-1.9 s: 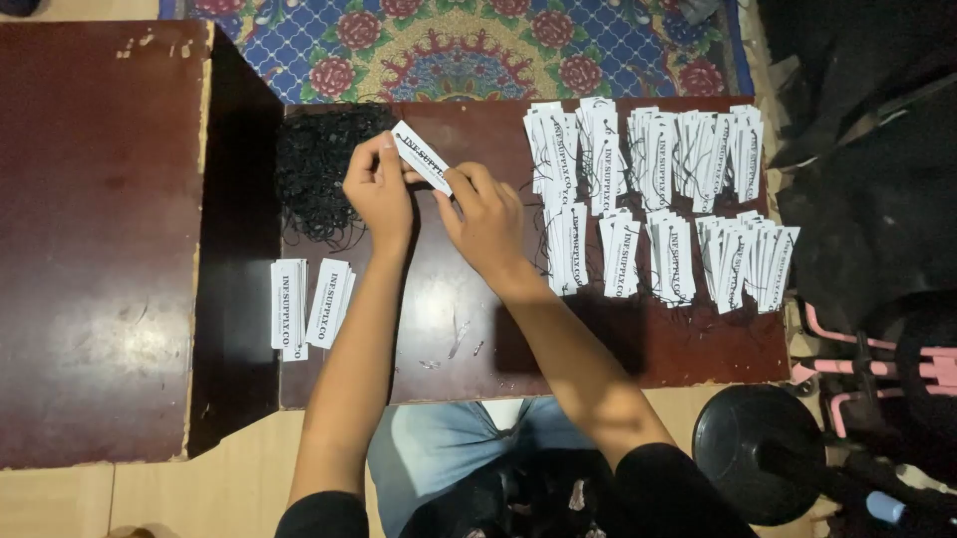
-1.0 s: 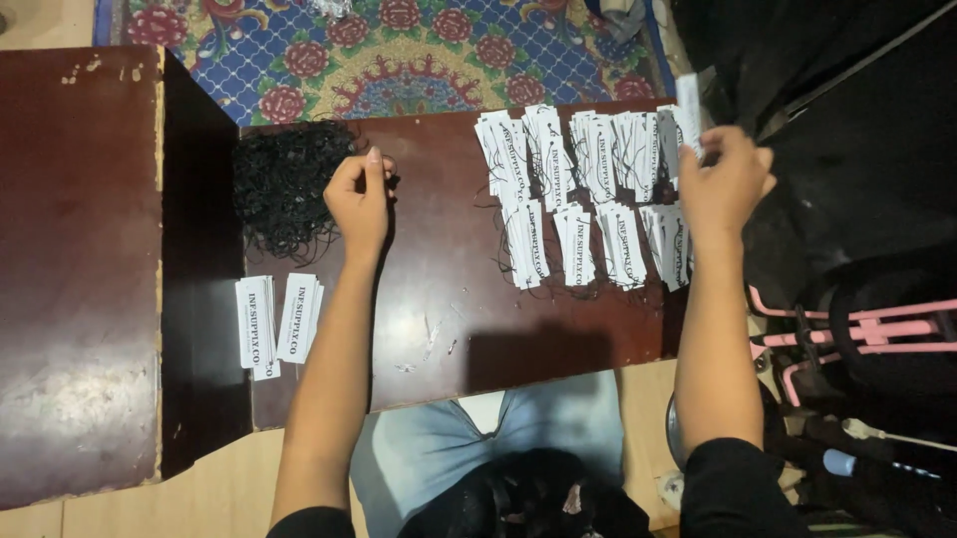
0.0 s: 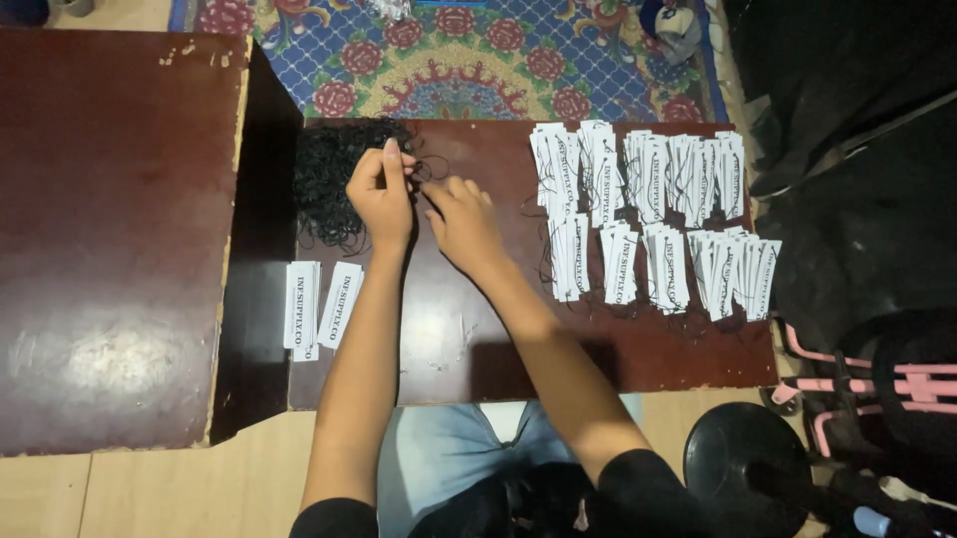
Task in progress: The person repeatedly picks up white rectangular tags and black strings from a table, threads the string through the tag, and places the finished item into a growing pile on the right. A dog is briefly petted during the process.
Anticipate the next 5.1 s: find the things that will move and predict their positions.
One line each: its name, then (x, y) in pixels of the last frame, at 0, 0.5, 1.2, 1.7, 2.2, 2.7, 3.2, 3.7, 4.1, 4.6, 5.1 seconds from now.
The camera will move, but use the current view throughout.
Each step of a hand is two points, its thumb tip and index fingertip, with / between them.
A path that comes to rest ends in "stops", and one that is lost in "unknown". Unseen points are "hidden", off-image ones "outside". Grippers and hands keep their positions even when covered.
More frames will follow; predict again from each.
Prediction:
black string: (429, 167) (435, 168) (465, 167) (463, 171) (520, 179) (486, 156) (467, 165) (460, 175) (443, 170) (464, 201) (463, 198)
left hand: (390, 142)/(412, 163) (407, 143)/(425, 169) (451, 164)/(444, 192) (379, 141)/(398, 183) (374, 141)/(391, 177) (411, 144)/(409, 127) (464, 174)/(464, 162) (448, 161)/(450, 160) (440, 162)/(440, 161) (463, 182)/(459, 180) (461, 178)/(458, 174)
right hand: (431, 213)/(426, 189) (442, 190)/(441, 192) (487, 154)/(481, 155) (534, 154)/(527, 152) (568, 161)/(560, 155) (501, 151)/(497, 154) (470, 167)/(467, 167) (474, 163)/(466, 155) (445, 181)/(439, 177) (338, 297)/(358, 275) (343, 264)/(345, 244)

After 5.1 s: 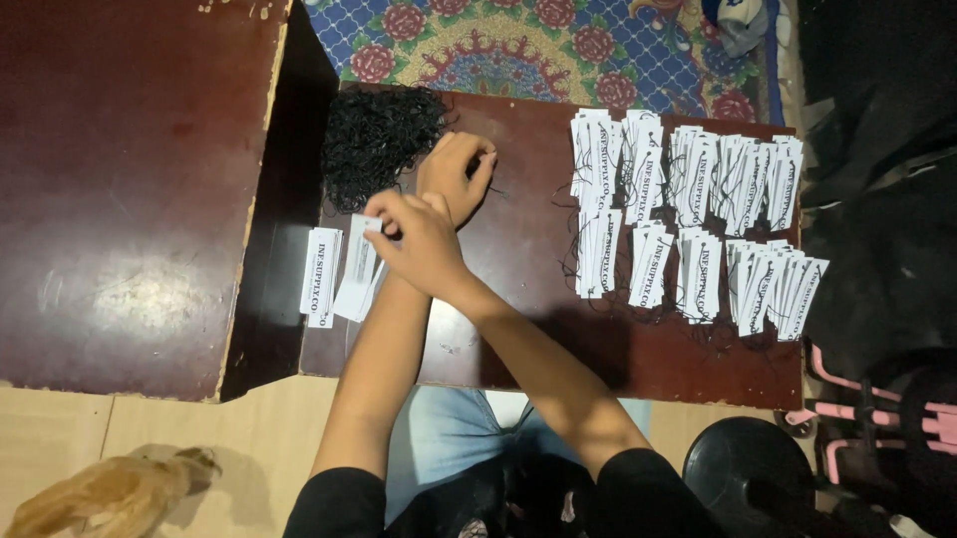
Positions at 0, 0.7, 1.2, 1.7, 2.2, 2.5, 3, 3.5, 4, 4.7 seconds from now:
white printed tag: (360, 259) (496, 156) (494, 158) (497, 158) (493, 167) (487, 161) (476, 153) (483, 156) (485, 150) (597, 175)
black string: (495, 179) (476, 148) (475, 145) (481, 142) (486, 141) (469, 137) (460, 137) (469, 138) (482, 138) hidden
left hand: (495, 157)/(492, 153) (475, 147)/(474, 143) (483, 147)/(485, 142) (484, 148)/(488, 141) (482, 140)/(487, 138) (463, 131)/(469, 134) (453, 127)/(459, 130) (463, 128)/(469, 133) (483, 138)/(474, 157) (461, 130)/(486, 153)
right hand: (366, 235)/(369, 214) (500, 150)/(498, 139) (493, 154)/(492, 143) (494, 150)/(491, 139) (504, 144)/(501, 148) (540, 143)/(539, 147) (490, 159)/(492, 153) (482, 176)/(488, 164) (488, 171)/(489, 160) (578, 205)/(596, 192)

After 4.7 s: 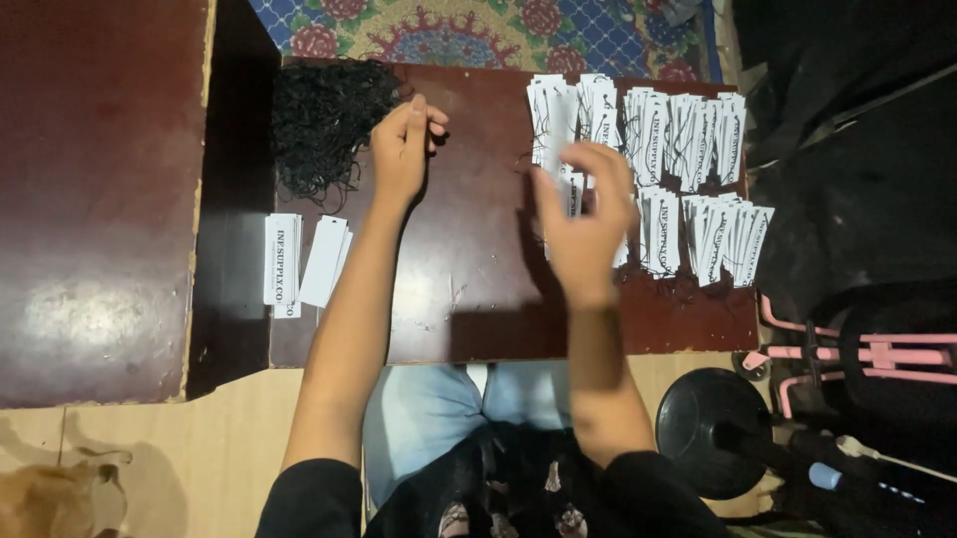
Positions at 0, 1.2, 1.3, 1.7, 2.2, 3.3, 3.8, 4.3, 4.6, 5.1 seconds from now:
white printed tag: (561, 131) (619, 216) (617, 217) (612, 223) stops
black string: hidden hidden hidden hidden (411, 137) (445, 115) (467, 132) (458, 123) stops
left hand: (417, 101)/(445, 125) (427, 95)/(449, 122) (427, 95)/(449, 121) (419, 91)/(443, 119) (350, 89)/(390, 119) (383, 88)/(396, 95) (401, 99)/(401, 93) (450, 127)/(456, 111) (459, 128)/(463, 118) (452, 125)/(458, 122)
right hand: (543, 169)/(559, 153) (610, 227)/(626, 231) (606, 228)/(623, 232) (610, 215)/(618, 224) (421, 167)/(428, 144) (502, 116)/(499, 101) (503, 119)/(500, 105) (461, 127)/(464, 117) stops

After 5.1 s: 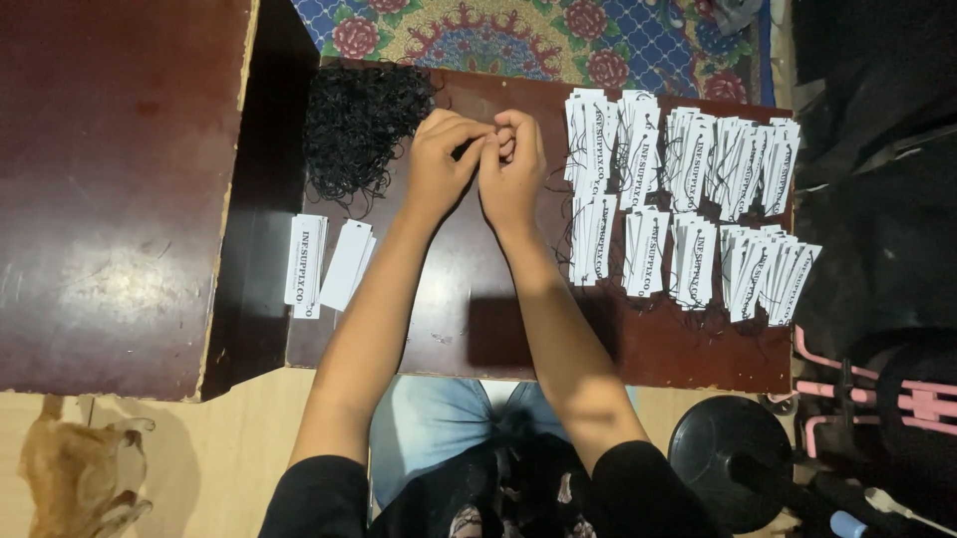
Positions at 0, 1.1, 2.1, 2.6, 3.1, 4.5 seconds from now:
white printed tag: (345, 265) (347, 243) (502, 147) (502, 147) (514, 148) (469, 137)
black string: (495, 131) (501, 139) (481, 128) (482, 128) (497, 128) (447, 111)
left hand: (489, 136)/(495, 133) (489, 137)/(487, 133) (481, 127)/(491, 122) (483, 129)/(492, 124) (486, 138)/(509, 121) (439, 103)/(446, 97)
right hand: (494, 136)/(499, 123) (345, 221)/(348, 198) (495, 143)/(499, 126) (497, 139)/(496, 125) (506, 135)/(509, 125) (464, 161)/(475, 148)

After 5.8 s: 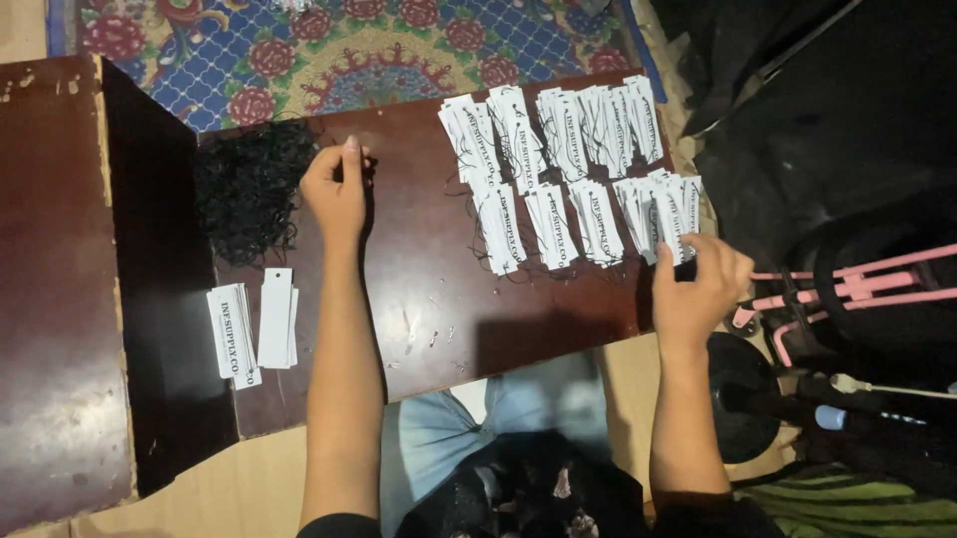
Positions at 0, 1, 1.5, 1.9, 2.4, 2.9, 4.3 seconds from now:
white printed tag: (671, 220) (645, 218) stops
black string: hidden hidden hidden (336, 161) (364, 165) stops
left hand: (354, 138)/(367, 154) (330, 135)/(351, 151) (272, 143)/(305, 159) (299, 137)/(320, 140) (315, 142)/(335, 167) (323, 150)/(327, 129) (360, 159)/(349, 137)
right hand: (662, 244)/(683, 242) (607, 229)/(608, 245) (342, 189)/(345, 171) (345, 171)/(345, 173) (414, 147)/(394, 162) (392, 139)/(397, 162) (249, 258)/(269, 238)

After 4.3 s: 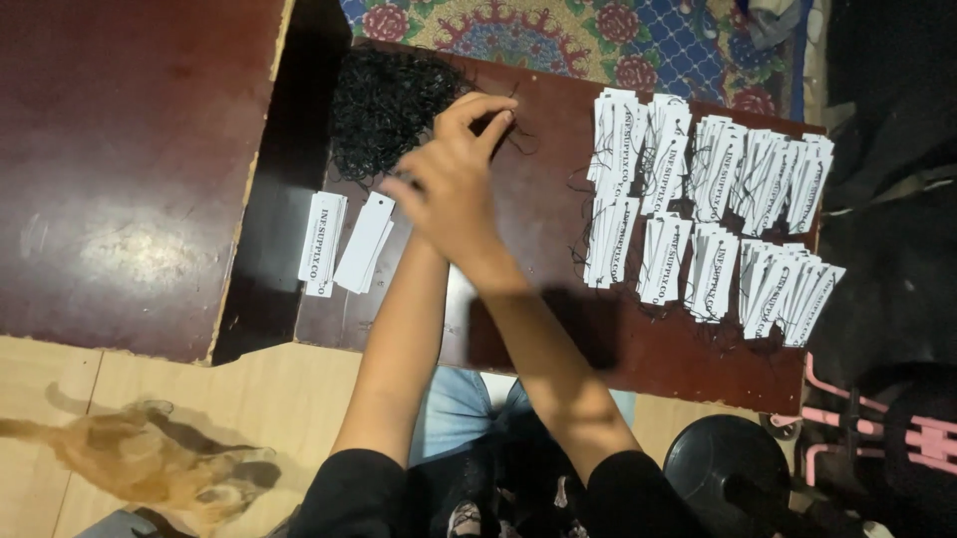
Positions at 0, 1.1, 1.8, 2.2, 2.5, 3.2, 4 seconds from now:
white printed tag: (363, 241) (553, 138) (531, 135) (527, 140) (539, 138) (522, 151) (500, 123)
black string: (517, 130) (513, 131) (510, 119) (508, 122) (521, 116) (516, 119) (474, 95)
left hand: (512, 122)/(510, 96) (509, 109)/(515, 99) (513, 121)/(519, 118) (508, 124)/(518, 118) (518, 122)/(530, 112) (511, 114)/(519, 121) (465, 90)/(476, 89)
right hand: (375, 182)/(400, 169) (552, 132)/(547, 110) (524, 128)/(555, 94) (520, 130)/(526, 110) (528, 127)/(533, 108) (528, 134)/(523, 128) (499, 146)/(506, 141)

